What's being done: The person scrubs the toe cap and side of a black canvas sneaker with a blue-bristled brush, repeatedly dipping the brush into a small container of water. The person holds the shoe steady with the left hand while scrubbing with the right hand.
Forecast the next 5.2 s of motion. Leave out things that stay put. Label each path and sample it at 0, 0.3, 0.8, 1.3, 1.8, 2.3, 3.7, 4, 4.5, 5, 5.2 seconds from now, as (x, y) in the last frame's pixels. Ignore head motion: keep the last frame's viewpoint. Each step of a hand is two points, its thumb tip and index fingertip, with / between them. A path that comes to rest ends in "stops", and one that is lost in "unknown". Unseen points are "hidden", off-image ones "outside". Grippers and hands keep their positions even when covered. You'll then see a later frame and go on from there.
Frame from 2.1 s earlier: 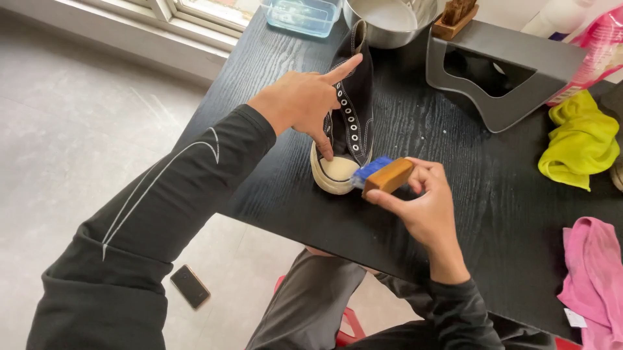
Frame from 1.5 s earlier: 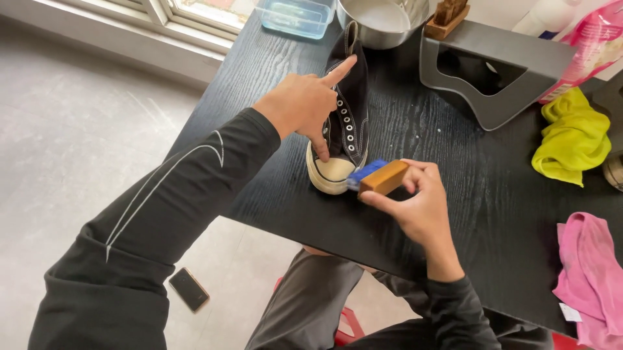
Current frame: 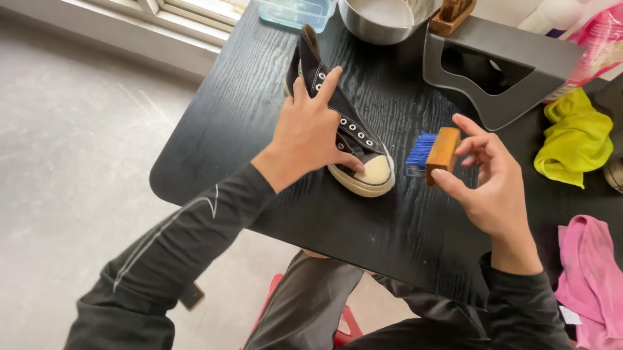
wooden brush with blue bristles: (436, 156) (408, 153) (388, 156) (392, 160) (389, 151) (379, 169) (400, 163) (390, 163) (406, 156) (374, 179) (385, 182)
left hand: (363, 173)/(323, 137) (345, 158)/(331, 135) (346, 154)/(325, 136) stops
right hand: (437, 172)/(460, 157) (398, 170)/(419, 153) (389, 166)/(394, 142) (384, 181)/(385, 150) (378, 166)/(388, 140) (365, 200)/(363, 167) (399, 179)/(402, 142) (388, 180)/(391, 144) (403, 173)/(407, 140) (377, 199)/(374, 167) (387, 198)/(382, 166)

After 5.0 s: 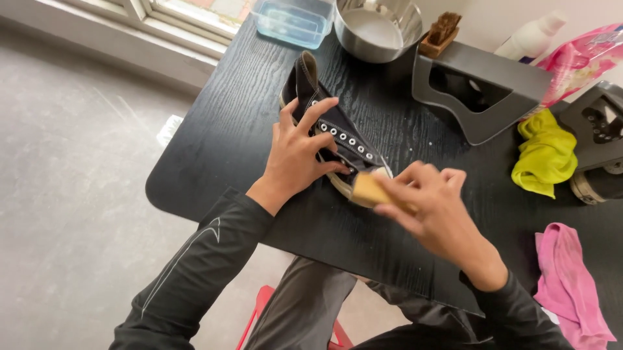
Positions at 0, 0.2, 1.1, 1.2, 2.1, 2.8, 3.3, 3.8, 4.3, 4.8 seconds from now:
wooden brush with blue bristles: (376, 192) (386, 194) (399, 167) (388, 179) (394, 181) (381, 182) (399, 156) (403, 179) (409, 166) (399, 162)
right hand: (379, 210)/(376, 180) (388, 210)/(383, 179) (384, 189)/(387, 160) (372, 212)/(373, 180) (373, 211)/(381, 182) (360, 214)/(363, 183) (390, 169)/(402, 142) (390, 207)/(397, 177) (394, 186)/(405, 156) (384, 178)/(395, 149)

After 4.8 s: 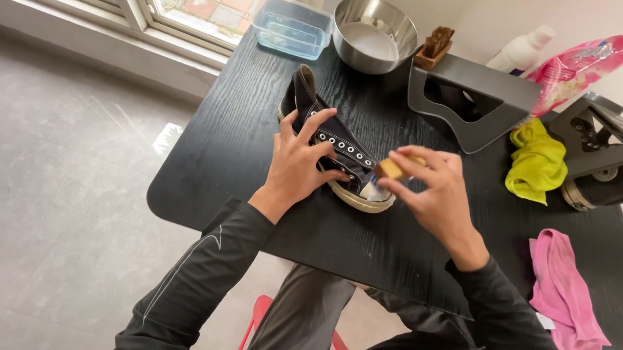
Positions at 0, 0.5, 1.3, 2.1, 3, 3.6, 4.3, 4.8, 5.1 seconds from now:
wooden brush with blue bristles: (395, 168) (399, 171) (394, 190) (385, 179) (400, 183) (405, 183) (399, 199) (399, 180) (383, 191)
right hand: (381, 185)/(391, 156) (378, 195)/(390, 163) (401, 205)/(391, 178) (393, 194)/(389, 169) (414, 198)/(401, 171) (410, 194)/(403, 164) (406, 219)/(395, 186) (404, 191)/(396, 167) (388, 205)/(381, 179)

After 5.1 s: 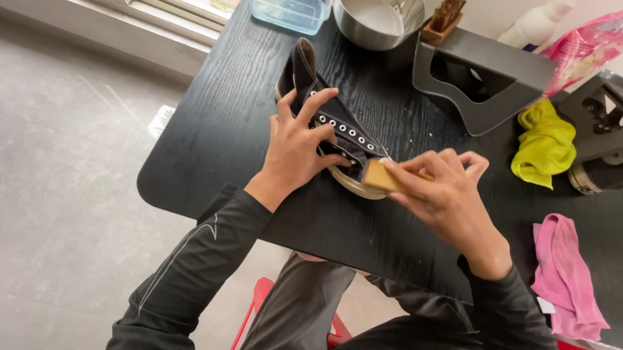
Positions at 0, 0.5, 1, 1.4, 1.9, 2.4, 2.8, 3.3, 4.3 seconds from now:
wooden brush with blue bristles: (387, 178) (400, 164) (414, 177) (396, 198) (390, 164) (405, 152) (398, 159) (425, 158) (396, 164)
right hand: (392, 192)/(385, 165) (405, 180)/(403, 149) (415, 191)/(415, 159) (399, 215)/(403, 184) (401, 174)/(398, 145) (412, 162)/(415, 136) (400, 177)/(409, 148) (420, 168)/(430, 142) (392, 179)/(393, 144)

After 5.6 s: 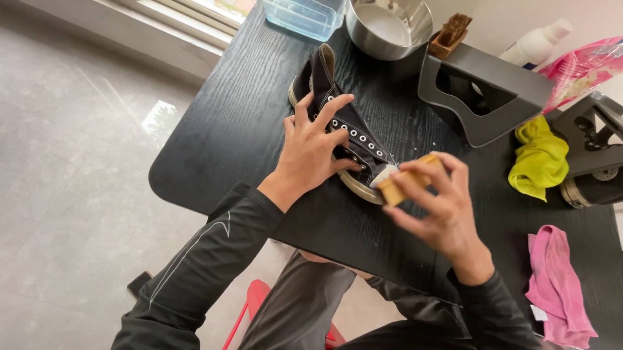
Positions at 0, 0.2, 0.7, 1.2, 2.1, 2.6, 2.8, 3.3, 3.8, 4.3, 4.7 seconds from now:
wooden brush with blue bristles: (407, 180) (425, 179) (401, 180) (413, 171) (422, 156) (396, 180) (418, 162) (418, 171) (419, 176) (431, 172) (416, 178)
right hand: (386, 207)/(392, 177) (404, 203)/(415, 173) (385, 210)/(386, 183) (405, 188)/(413, 157) (395, 176)/(401, 151) (375, 210)/(371, 187) (396, 179)/(399, 158) (398, 197)/(398, 173) (402, 203)/(399, 179) (411, 199)/(413, 173) (397, 205)/(396, 185)

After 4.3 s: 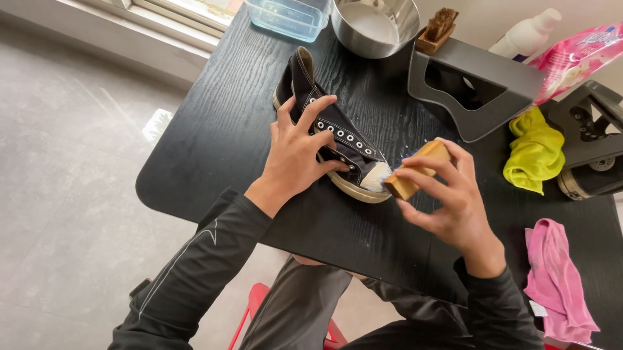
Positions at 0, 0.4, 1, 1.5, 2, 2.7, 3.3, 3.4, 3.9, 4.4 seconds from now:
wooden brush with blue bristles: (417, 170) (401, 176) (408, 179) (406, 167) (405, 161) (402, 154) (396, 171) (405, 159) (393, 162) (401, 166)
right hand: (398, 198)/(398, 172) (385, 205)/(382, 185) (403, 197)/(407, 167) (406, 175)/(409, 149) (409, 169)/(409, 145) (396, 165)/(398, 139) (384, 194)/(382, 166) (395, 176)/(396, 150) (370, 191)/(367, 164) (386, 195)/(380, 169)

